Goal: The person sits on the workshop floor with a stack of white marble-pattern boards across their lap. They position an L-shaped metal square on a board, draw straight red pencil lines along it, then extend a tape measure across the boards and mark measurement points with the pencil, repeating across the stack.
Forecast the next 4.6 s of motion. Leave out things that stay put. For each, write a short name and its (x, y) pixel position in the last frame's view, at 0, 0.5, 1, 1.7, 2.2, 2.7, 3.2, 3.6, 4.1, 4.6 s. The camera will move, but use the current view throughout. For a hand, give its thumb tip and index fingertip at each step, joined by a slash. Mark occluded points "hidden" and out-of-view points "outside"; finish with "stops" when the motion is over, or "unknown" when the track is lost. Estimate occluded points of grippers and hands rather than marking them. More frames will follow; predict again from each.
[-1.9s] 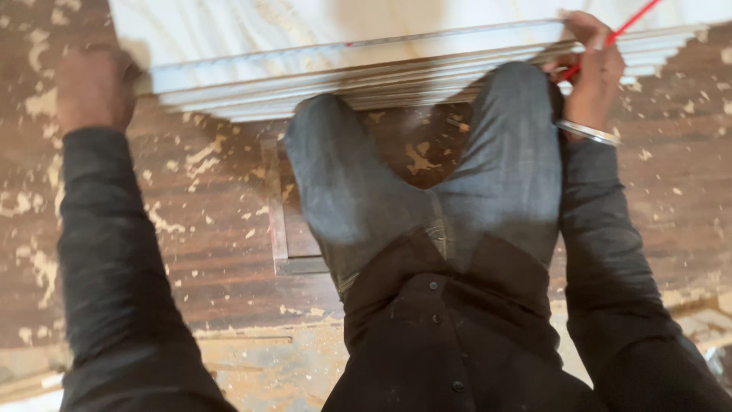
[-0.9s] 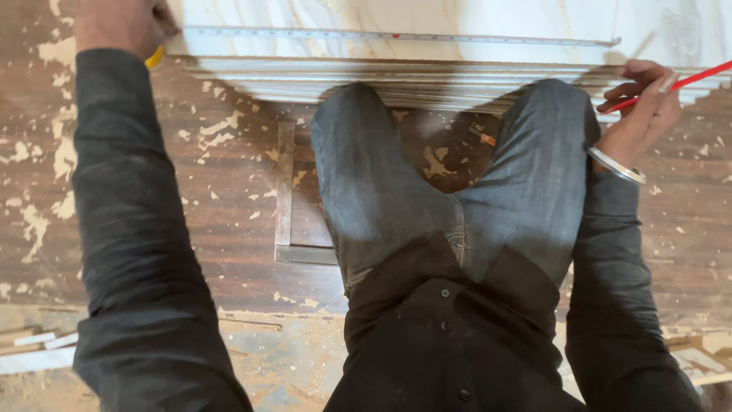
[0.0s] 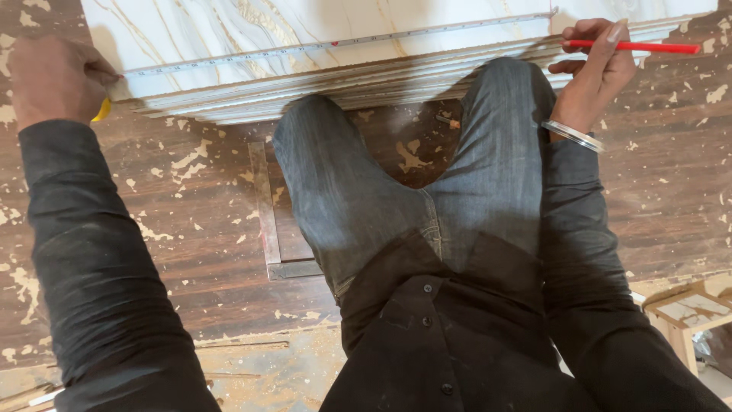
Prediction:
yellow tape measure: (101, 105) (105, 105) (103, 91) (107, 93) (106, 92) (106, 92) (105, 92) (107, 87) (106, 90) (185, 183)
red pencil: (631, 47) (508, 43) (393, 50) (387, 47) (388, 47) (390, 47) (390, 42) (397, 48) (444, 98) (454, 89)
left hand: (107, 61)/(105, 59) (105, 61)/(113, 58) (102, 65)/(115, 66) (102, 68)/(114, 71) (103, 66)/(110, 71) unknown
right hand: (618, 35)/(580, 31) (469, 34)/(463, 34) (361, 45)/(356, 42) (355, 47)/(352, 44) (356, 44)/(352, 44) (357, 45)/(353, 44) (358, 45)/(353, 43) (365, 51)/(358, 48) (412, 80)/(402, 77) (427, 70)/(414, 67)

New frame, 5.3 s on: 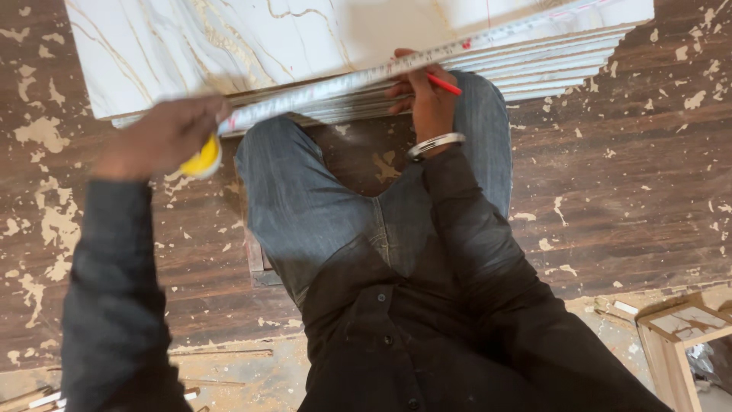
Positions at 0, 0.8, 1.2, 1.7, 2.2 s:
yellow tape measure: (200, 156) (221, 89) (214, 88) (166, 98) (151, 105)
red pencil: (437, 80) (427, 80) (434, 77) (407, 61) (356, 36)
left hand: (222, 116)/(226, 120) (236, 56)/(237, 51) (228, 46)/(215, 55) (169, 59)/(156, 79) (157, 57)/(152, 78)
right hand: (413, 56)/(397, 48) (404, 55)/(394, 55) (412, 54)/(401, 54) (390, 39)/(379, 31) (340, 17)/(319, 28)

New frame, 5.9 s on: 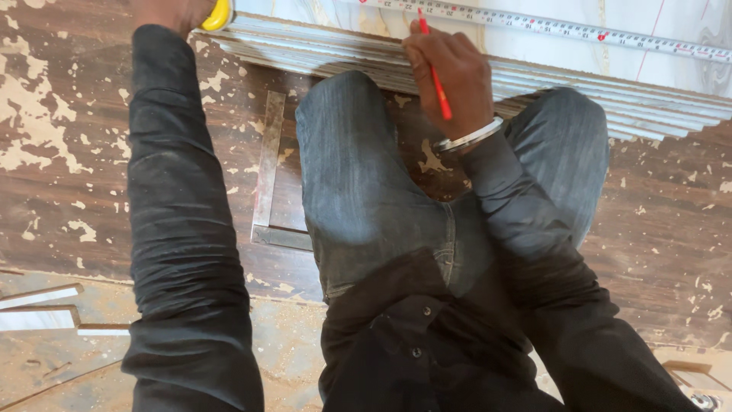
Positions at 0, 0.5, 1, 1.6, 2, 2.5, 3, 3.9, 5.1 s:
yellow tape measure: hidden hidden hidden (223, 9) (224, 9) (239, 15) (398, 61) (264, 212) (303, 293)
red pencil: (435, 66) (414, 69) (410, 83) (409, 86) (604, 69) (573, 65) (592, 84) (608, 131) (588, 136)
L-shaped metal square: (268, 174) (268, 174) (268, 174) (268, 174) (268, 174) (268, 174) (268, 174) (268, 174) (261, 188)
right hand: (413, 48)/(413, 44) (403, 70)/(405, 62) (398, 68)/(404, 60) (397, 67)/(403, 51) (579, 51)/(576, 45) (546, 56)/(568, 39) (569, 56)/(578, 51) (612, 100)/(590, 104) (588, 103)/(557, 105)

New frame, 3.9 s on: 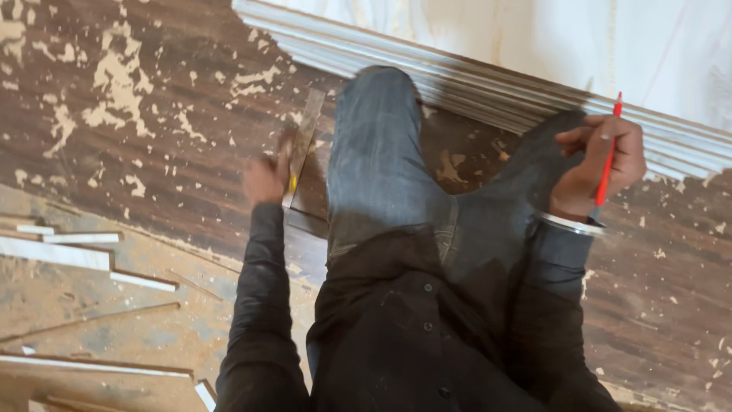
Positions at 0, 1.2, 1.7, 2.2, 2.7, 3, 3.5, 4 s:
yellow tape measure: (291, 181) (310, 267) stops
red pencil: (609, 151) (587, 151) (584, 143) (515, 38) (464, 49) (504, 31) (510, 30) (502, 33)
L-shaped metal square: (303, 149) (292, 171) (92, 222) (436, 0) outside (445, 8) stops
left hand: (293, 145)/(276, 157) (272, 216)/(273, 211) (102, 229)/(36, 224) (343, 62)/(396, 33) (349, 31)/(420, 22) (355, 34)/(426, 27) (350, 32)/(424, 29) (362, 46)/(426, 30)
right hand: (613, 122)/(595, 126) (588, 120)/(562, 122) (583, 112)/(559, 114) (475, 34)/(494, 1) (416, 68)/(441, 6) outside outside/(468, 7) (458, 31)/(460, 22)

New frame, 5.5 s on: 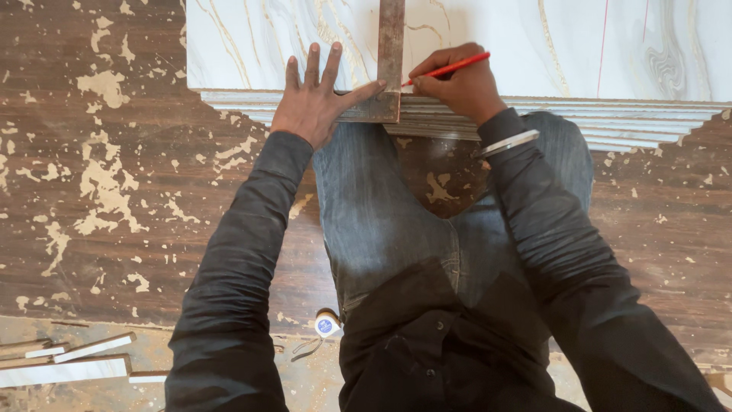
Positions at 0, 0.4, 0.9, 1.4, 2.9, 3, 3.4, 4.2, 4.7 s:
red pencil: (447, 69) (448, 10) (446, 84) (450, 73) (489, 79) (493, 78) (528, 54) (543, 70) (539, 72)
L-shaped metal square: (390, 55) (390, 49) (392, 51) (391, 50) (229, 233) (231, 242) (238, 250) stops
left hand: (327, 111)/(380, 80) (325, 111)/(381, 79) (324, 110)/(380, 79) (324, 112)/(381, 79) (284, 248)/(246, 251) (291, 254)/(252, 259) (283, 201)/(249, 196) (275, 43)/(176, 78) (311, 48)/(219, 23)
right hand: (409, 76)/(407, 71) (404, 4)/(402, 5) (408, 83)/(408, 84) (419, 77)/(418, 74) (475, 59)/(464, 54) (479, 59)/(467, 53) (495, 62)/(516, 24) (496, 81)/(530, 39) (492, 83)/(527, 45)

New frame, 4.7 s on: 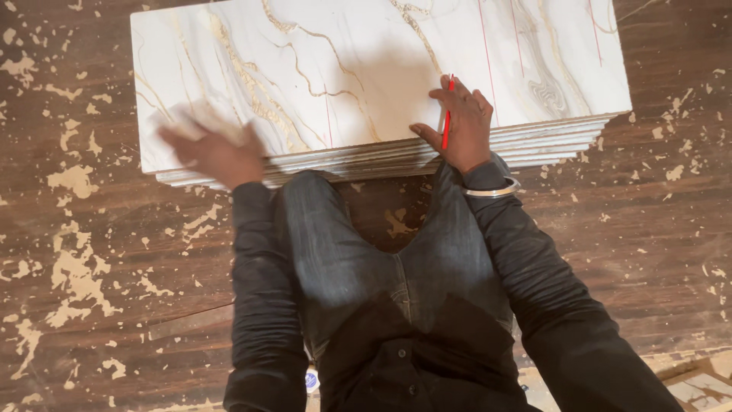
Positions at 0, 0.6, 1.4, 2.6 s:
left hand: (254, 122)/(167, 116) (405, 129)/(389, 86) (411, 131)/(389, 84) (412, 133)/(399, 96)
right hand: (412, 127)/(433, 93) (417, 120)/(447, 69) (439, 108)/(456, 71) (437, 118)/(459, 64)

